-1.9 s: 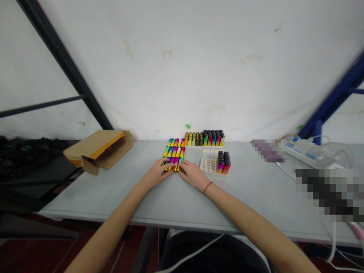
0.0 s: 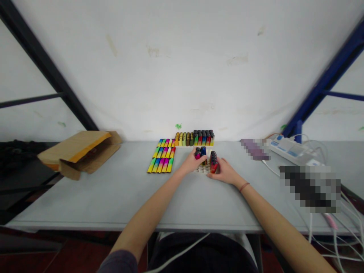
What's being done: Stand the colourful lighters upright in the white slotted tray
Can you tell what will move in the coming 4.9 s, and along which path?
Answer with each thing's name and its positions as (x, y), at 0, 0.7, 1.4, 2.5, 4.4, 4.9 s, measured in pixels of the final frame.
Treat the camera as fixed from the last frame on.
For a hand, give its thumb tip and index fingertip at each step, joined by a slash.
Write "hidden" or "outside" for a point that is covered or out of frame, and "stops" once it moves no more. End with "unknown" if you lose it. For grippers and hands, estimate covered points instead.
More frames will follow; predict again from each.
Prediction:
bunch of magenta and blue lighters: (200, 155) (169, 139) (169, 139) hidden hidden hidden
bunch of red and purple lighters: (214, 163) (214, 163) (214, 163) (214, 163) (174, 146) (171, 150)
left hand: (206, 155)/(203, 152) (172, 141)/(169, 143) (171, 137)/(167, 138) (189, 153)/(188, 144) (179, 145)/(178, 146) (171, 150)/(170, 148)

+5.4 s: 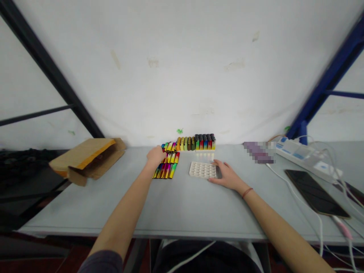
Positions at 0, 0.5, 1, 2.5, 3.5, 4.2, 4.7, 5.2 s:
white slotted tray: (204, 171) (203, 171) (203, 171) (228, 161) (208, 148) (204, 147) stops
white slotted tray with black-capped lighters: (205, 147) (205, 147) (205, 147) (206, 147) (204, 174) stops
left hand: (164, 154)/(161, 151) (170, 152)/(163, 149) (174, 154)/(170, 149) (202, 144)/(205, 139) (196, 174)/(202, 166) (197, 176)/(196, 159) (194, 173)/(195, 156) (195, 168)/(194, 162)
right hand: (208, 180)/(210, 161) (208, 180)/(210, 161) (209, 179)/(208, 167) (232, 169)/(235, 163) (213, 151)/(209, 148) (216, 166)/(211, 158) (208, 183)/(208, 164) (207, 182)/(208, 166)

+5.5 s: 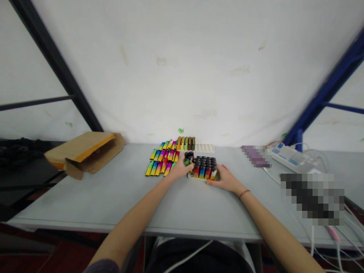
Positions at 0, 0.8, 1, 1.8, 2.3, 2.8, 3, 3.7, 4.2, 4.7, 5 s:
bunch of green and rainbow lighters: (188, 159) (187, 160) (187, 162) (169, 147) (164, 151) (159, 154) (159, 154) (159, 154) hidden hidden hidden
left hand: (193, 165)/(192, 156) (192, 165)/(191, 156) (194, 165)/(192, 160) (170, 152)/(166, 147) (172, 150)/(165, 147) (168, 150)/(167, 146) (168, 152)/(166, 149) (202, 176)/(201, 155) (202, 171)/(199, 158) (199, 163)/(196, 160) (200, 166)/(196, 162)

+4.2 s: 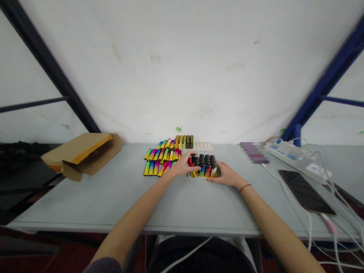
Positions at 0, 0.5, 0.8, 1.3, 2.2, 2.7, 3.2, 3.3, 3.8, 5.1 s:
bunch of rainbow and gold lighters: (193, 163) (191, 163) (192, 165) (183, 159) (170, 148) (156, 157) (162, 164) (162, 165) stops
left hand: (200, 169)/(197, 156) (197, 162)/(194, 159) (198, 165)/(194, 161) (188, 154)/(184, 150) (174, 145)/(171, 142) (161, 161)/(157, 156) (169, 162)/(161, 156) (169, 161)/(161, 156) (164, 160)/(161, 155) (183, 180)/(185, 175)

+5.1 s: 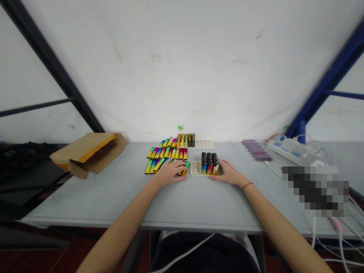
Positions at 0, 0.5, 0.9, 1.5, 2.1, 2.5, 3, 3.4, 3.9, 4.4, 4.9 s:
bunch of blue and rainbow lighters: (204, 163) (204, 163) (201, 161) (202, 159) (199, 155) (162, 138) (171, 140) (170, 140) (168, 141) stops
left hand: (185, 177)/(187, 172) (200, 173)/(197, 154) (205, 168)/(204, 156) (207, 163)/(204, 154) (204, 158)/(200, 150) (170, 139)/(164, 138) (175, 139)/(167, 137) (172, 139)/(167, 138) (173, 140)/(171, 139) (172, 140)/(173, 136) (213, 176)/(212, 157)

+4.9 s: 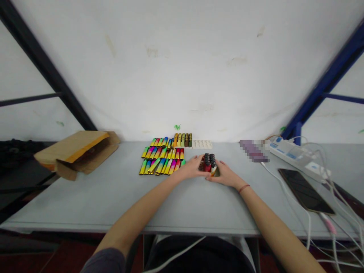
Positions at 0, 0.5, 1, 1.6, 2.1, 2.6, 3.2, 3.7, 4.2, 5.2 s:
bunch of red and rainbow lighters: (206, 163) (204, 163) (204, 162) (168, 144) (160, 145) (156, 146) hidden hidden hidden hidden
left hand: (210, 177)/(209, 158) (208, 174)/(206, 159) (208, 169)/(205, 162) (173, 148)/(168, 144) (165, 148)/(159, 145) (162, 145)/(157, 142) (191, 157)/(189, 147) (219, 165)/(212, 161) (214, 162)/(211, 163) unknown

